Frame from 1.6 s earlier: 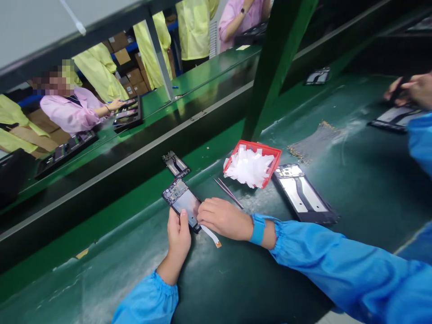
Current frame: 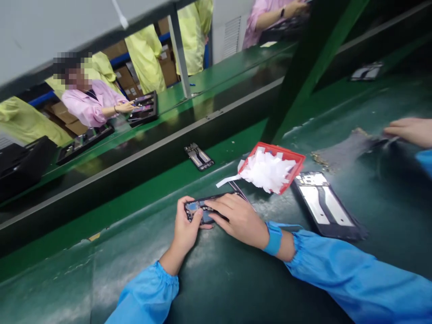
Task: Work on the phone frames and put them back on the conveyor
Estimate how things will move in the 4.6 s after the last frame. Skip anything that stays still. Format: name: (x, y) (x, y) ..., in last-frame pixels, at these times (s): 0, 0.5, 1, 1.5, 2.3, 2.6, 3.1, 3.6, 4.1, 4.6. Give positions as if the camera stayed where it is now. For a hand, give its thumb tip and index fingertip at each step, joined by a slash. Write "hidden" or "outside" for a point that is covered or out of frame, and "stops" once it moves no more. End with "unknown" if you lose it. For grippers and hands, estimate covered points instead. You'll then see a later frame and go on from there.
black phone frame with flex cable: (206, 210) (207, 209) (207, 209) (207, 209) (204, 207) (206, 207) (215, 204) (219, 206) (211, 218) (206, 229)
white backing strip: (228, 180) (228, 180) (228, 180) (228, 180) (244, 167) hidden hidden hidden hidden hidden
left hand: (204, 209)/(193, 201) (208, 213)/(198, 199) (206, 209)/(199, 200) (199, 207)/(193, 201) (187, 203)/(181, 197) (186, 205)/(180, 199) (194, 211)/(185, 204) (202, 220)/(192, 211) (197, 210)/(191, 202) (208, 215)/(200, 205)
right hand: (212, 211)/(206, 207) (214, 212)/(209, 210) (213, 214)/(206, 210) (212, 215)/(205, 210) (248, 167)/(238, 165) (223, 195)/(215, 178) (213, 199)/(214, 180) (204, 212)/(211, 185) (212, 208)/(206, 199) (207, 216)/(206, 204)

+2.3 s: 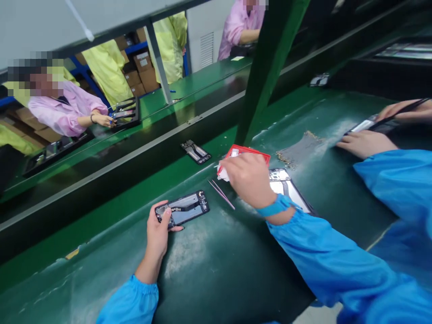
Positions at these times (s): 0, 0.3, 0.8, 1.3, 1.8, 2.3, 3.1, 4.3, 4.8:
black phone frame with flex cable: (182, 209) (184, 204) (204, 195) (200, 199) (187, 211) (161, 224) (162, 225) (126, 195) (94, 207)
left hand: (171, 208)/(165, 202) (170, 210)/(165, 204) (177, 215)/(169, 208) (186, 222)/(176, 215) (181, 213)/(175, 206) (191, 217)/(184, 208) (193, 220)/(187, 214) (134, 193)/(129, 190) (176, 209)/(171, 220)
right hand: (224, 168)/(216, 167) (204, 197)/(196, 181) (196, 201)/(196, 183) (188, 215)/(193, 188) (194, 210)/(189, 202) (190, 218)/(190, 207) (195, 223)/(186, 211) (186, 223)/(184, 224) (187, 229)/(192, 236)

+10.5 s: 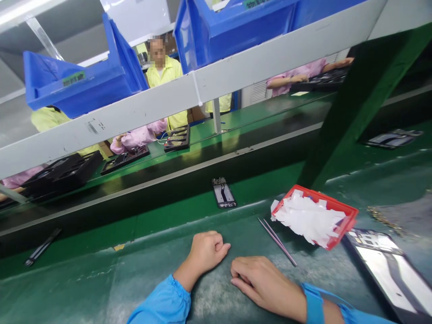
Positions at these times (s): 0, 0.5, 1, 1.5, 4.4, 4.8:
black phone frame with flex cable: (43, 247) (43, 247) (43, 247) (43, 247) (182, 241) (212, 261)
left hand: (225, 246)/(215, 251) (225, 246)/(215, 251) (224, 245)/(215, 252) (225, 247)/(215, 252) (186, 237)/(191, 243) (206, 256)/(204, 248)
right hand: (237, 277)/(239, 283) (237, 277)/(240, 283) (237, 278)/(240, 283) (238, 278)/(240, 283) (225, 277)/(216, 260) (219, 257)/(211, 240)

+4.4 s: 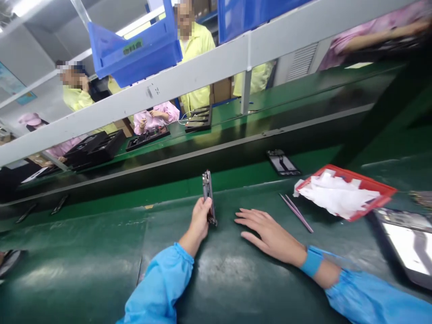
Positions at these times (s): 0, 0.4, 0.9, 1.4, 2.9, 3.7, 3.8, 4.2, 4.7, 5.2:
black phone frame with flex cable: (209, 198) (258, 212) (260, 220) (257, 210) (269, 209) (262, 205) (261, 205) (259, 205) (268, 204) (277, 199)
left hand: (210, 200)/(212, 207) (228, 214)/(225, 211) (229, 209)/(226, 206) (231, 212)/(225, 200) (247, 226)/(233, 212) (241, 222)/(233, 210) (243, 223)/(234, 210) (241, 222)/(233, 212) (242, 221)/(233, 212) (235, 214)/(227, 208)
right hand: (243, 232)/(234, 220) (239, 216)/(232, 204) (246, 221)/(235, 207) (245, 220)/(239, 223) (245, 220)/(246, 226) (245, 223)/(241, 221) (246, 222)/(242, 220) (245, 223)/(242, 223) (246, 222)/(242, 221) (245, 222)/(240, 216)

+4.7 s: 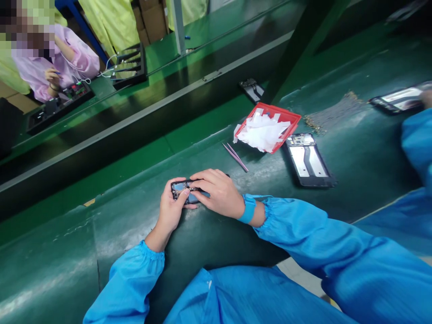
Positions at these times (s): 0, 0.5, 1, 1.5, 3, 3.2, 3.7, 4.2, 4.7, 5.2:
black phone frame with flex cable: (195, 191) (192, 189) (190, 189) (192, 189) (192, 190) (191, 189) (191, 193) (189, 197) (183, 201) (186, 196)
left hand: (190, 189)/(182, 180) (182, 184)/(176, 179) (185, 192)/(177, 184) (186, 194)/(178, 185) (188, 193)/(180, 184) (187, 190)/(180, 183) (186, 189)/(180, 183) (183, 190)/(178, 182) (185, 188)/(175, 179) (189, 191)/(176, 177)
right hand: (194, 188)/(190, 188) (193, 188)/(188, 185) (192, 184)/(198, 175) (189, 185)/(198, 177) (191, 185)/(199, 179) (191, 184)/(198, 179) (195, 186)/(192, 181) (193, 189)/(190, 184) (189, 197)/(196, 200) (193, 191)/(197, 194)

